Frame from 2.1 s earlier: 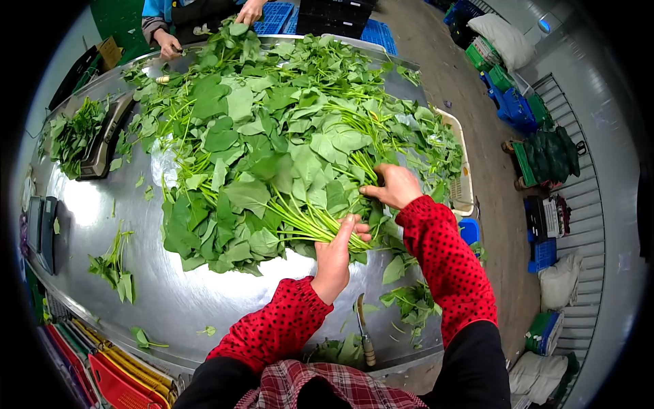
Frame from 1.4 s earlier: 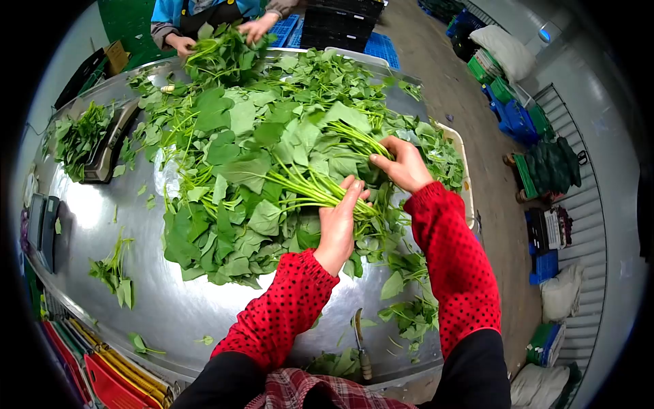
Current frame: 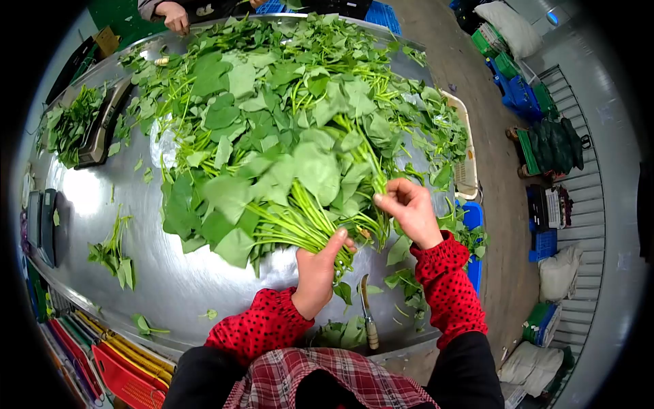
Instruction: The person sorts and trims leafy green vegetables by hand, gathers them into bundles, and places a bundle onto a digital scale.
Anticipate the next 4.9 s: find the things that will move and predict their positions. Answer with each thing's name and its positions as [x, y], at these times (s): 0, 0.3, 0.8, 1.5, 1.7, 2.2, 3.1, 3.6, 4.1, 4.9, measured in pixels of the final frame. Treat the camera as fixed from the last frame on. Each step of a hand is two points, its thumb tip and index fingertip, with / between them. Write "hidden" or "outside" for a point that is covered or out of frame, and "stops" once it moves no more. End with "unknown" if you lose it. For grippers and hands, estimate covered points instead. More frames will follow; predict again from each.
large bundle of leafy greens: [281, 210] [286, 228] [243, 248] [268, 261] [256, 269] [268, 274] [241, 264] [238, 262] [231, 261] [261, 246]
handful of leafy stems: [356, 148] [370, 169] [372, 182] [316, 245] [309, 250] hidden hidden hidden hidden hidden
handful of leafy stems: hidden hidden hidden hidden hidden hidden [330, 165] [347, 165] [365, 145] [293, 197]
left hand: [342, 234]/[345, 238] [337, 246]/[339, 245] [309, 268]/[309, 266] [310, 279]/[318, 270] [315, 299]/[309, 283] [312, 306]/[310, 293] [293, 291]/[287, 276] [290, 281]/[287, 268] [290, 283]/[285, 270] [325, 274]/[321, 252]
right hand: [379, 193]/[385, 192] [389, 217]/[396, 208] [371, 246]/[378, 232] [363, 272]/[361, 273] [345, 286]/[348, 279] [341, 286]/[337, 271] [359, 179]/[363, 166] [369, 187]/[374, 178] [380, 178]/[384, 170] [308, 224]/[309, 217]

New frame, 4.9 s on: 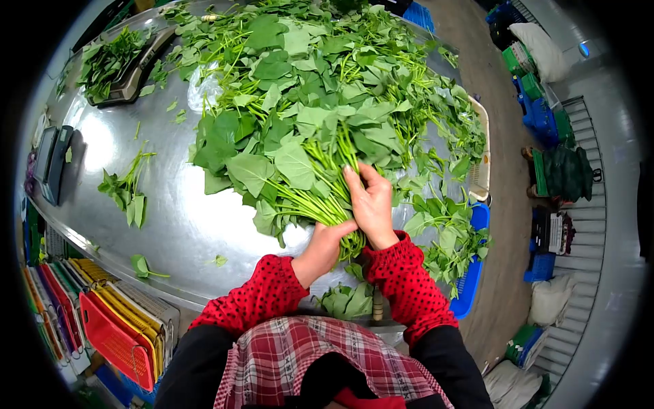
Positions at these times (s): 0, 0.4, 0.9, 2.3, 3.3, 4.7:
large bundle of leafy greens: [296, 186] [301, 185] [247, 201] [236, 200] [187, 218] [198, 252]
handful of leafy stems: hidden [377, 177] [368, 163] hidden hidden hidden
small leafy sprig: hidden hidden hidden hidden [299, 200] [251, 233]
left hand: [354, 221]/[352, 202] [341, 227]/[344, 220] [305, 239]/[295, 223] [278, 249]/[272, 229] [237, 268]/[222, 246] [255, 280]/[245, 269]
right hand: [348, 169]/[347, 166] [398, 192]/[412, 179] [396, 186]/[405, 180] [394, 208]/[396, 209] [290, 204]/[291, 216] [280, 267]/[272, 289]

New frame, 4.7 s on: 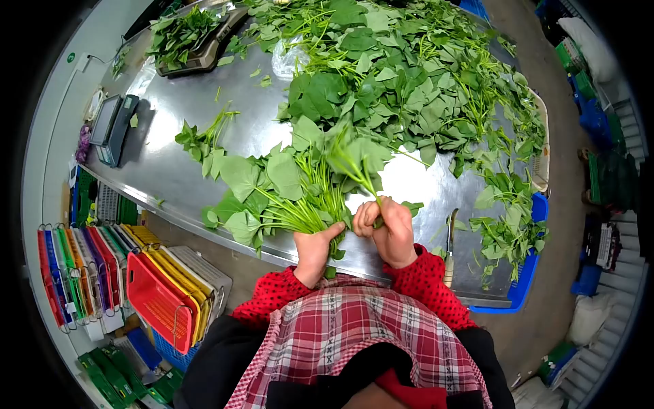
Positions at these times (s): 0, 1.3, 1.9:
large bundle of leafy greens: [286, 192] [326, 180] [345, 204]
left hand: [342, 224]/[332, 214] [334, 185]/[359, 186] [344, 227]/[377, 195]
right hand: [380, 197]/[368, 222] [345, 235]/[372, 197] [360, 248]/[370, 216]

